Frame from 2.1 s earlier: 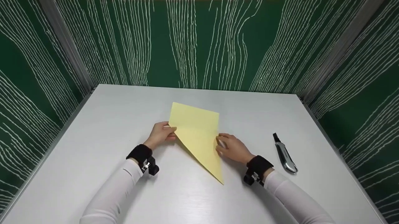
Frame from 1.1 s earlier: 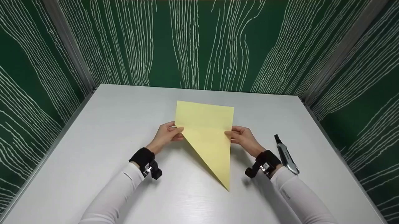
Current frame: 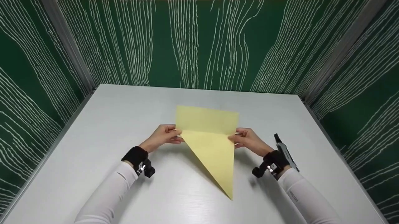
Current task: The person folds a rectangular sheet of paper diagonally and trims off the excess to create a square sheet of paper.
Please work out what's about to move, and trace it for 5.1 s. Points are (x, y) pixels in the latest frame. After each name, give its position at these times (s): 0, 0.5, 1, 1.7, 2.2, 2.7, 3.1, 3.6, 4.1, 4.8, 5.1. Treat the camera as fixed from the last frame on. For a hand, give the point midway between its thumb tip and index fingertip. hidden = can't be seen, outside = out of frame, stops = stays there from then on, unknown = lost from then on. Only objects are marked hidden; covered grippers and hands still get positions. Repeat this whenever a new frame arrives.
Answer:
yellow sheet of paper: (211, 141) (215, 149) (215, 157) (213, 154) (210, 155) (210, 157) (211, 162) (208, 164) stops
left hand: (191, 131) (194, 136) (192, 138) (195, 136) (195, 137) (196, 135) (199, 145) (212, 149) stops
right hand: (235, 136) (236, 138) (236, 138) (235, 132) (229, 139) (228, 142) (227, 145) stops

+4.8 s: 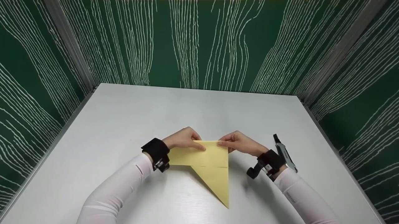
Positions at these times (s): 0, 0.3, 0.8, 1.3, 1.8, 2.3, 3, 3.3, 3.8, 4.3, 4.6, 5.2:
left hand: (211, 147) (211, 147) (211, 148) (212, 148) (216, 146) (214, 143) (210, 141) (208, 141) (206, 141) (204, 142) (199, 142) (190, 140)
right hand: (224, 144) (224, 144) (222, 144) (219, 142) (218, 143) (218, 142) (223, 141) (226, 141) (226, 140) (227, 140) (231, 139) (234, 138)

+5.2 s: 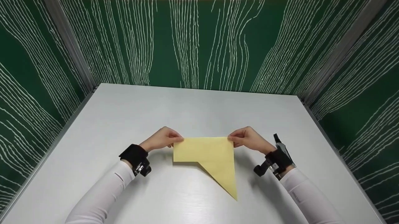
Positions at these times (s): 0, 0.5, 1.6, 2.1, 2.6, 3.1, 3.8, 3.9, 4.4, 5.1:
yellow sheet of paper: (211, 158) (212, 158) (212, 158) (215, 158) (217, 160) (216, 162) (215, 167) (215, 167) (214, 169) (211, 170)
left hand: (191, 140) (188, 139) (186, 138) (190, 141) (195, 142) (199, 142) (204, 145) (204, 145) (208, 146) (213, 146)
right hand: (235, 138) (236, 138) (237, 138) (237, 138) (234, 137) (231, 141) (227, 146) (227, 146) (224, 148) (220, 148)

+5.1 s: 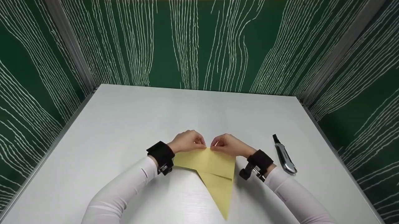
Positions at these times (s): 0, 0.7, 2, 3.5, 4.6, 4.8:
yellow sheet of paper: (211, 170) (213, 171) (209, 170) (194, 160) (198, 157) (200, 155)
right hand: (219, 149) (219, 150) (220, 149) (211, 155) (215, 154) (216, 153)

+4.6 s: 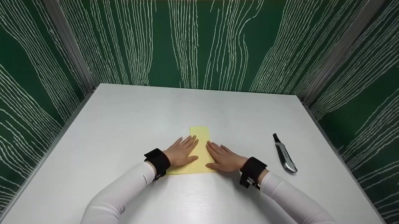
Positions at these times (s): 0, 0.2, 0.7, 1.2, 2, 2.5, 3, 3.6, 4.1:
silver and black utility knife: (284, 154) (284, 154) (284, 154) (284, 154) (283, 154) (278, 153) (255, 155) (226, 174) (218, 186)
right hand: (215, 153) (216, 153) (219, 148) (260, 136) (287, 152) (281, 151) (258, 154) (231, 172) (223, 185)

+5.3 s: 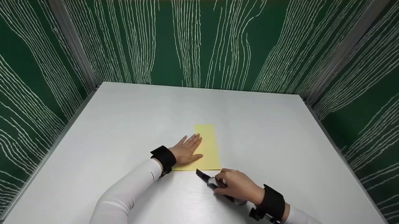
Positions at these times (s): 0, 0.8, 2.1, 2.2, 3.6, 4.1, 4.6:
silver and black utility knife: (221, 187) (221, 188) (226, 189) (226, 189) (228, 190) (230, 189) (231, 188)
right hand: (226, 188) (226, 189) (233, 188) (233, 188) (232, 187) (233, 187) (235, 187)

